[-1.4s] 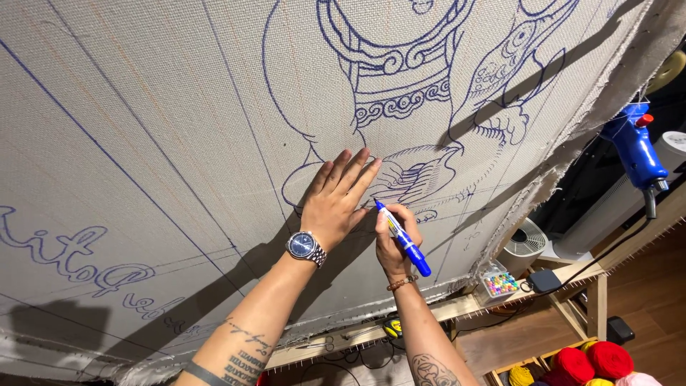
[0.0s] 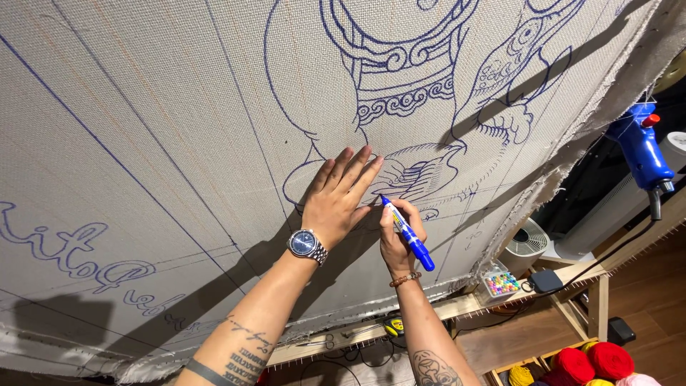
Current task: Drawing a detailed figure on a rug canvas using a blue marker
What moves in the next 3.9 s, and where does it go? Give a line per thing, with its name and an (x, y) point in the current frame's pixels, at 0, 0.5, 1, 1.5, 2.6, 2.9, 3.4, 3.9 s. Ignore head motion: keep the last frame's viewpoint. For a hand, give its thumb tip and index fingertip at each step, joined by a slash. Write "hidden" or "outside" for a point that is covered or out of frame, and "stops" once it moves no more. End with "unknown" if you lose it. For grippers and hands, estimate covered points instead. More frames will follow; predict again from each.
blue marker: (407, 233) (413, 233) (422, 239) (418, 241) (394, 239) (395, 239) (415, 244) (378, 283)
right hand: (389, 205)/(394, 200) (395, 206)/(400, 202) (405, 212)/(409, 208) (399, 214)/(405, 209) (372, 216)/(377, 210) (375, 215)/(381, 208) (396, 216)/(402, 208) (369, 269)/(373, 243)

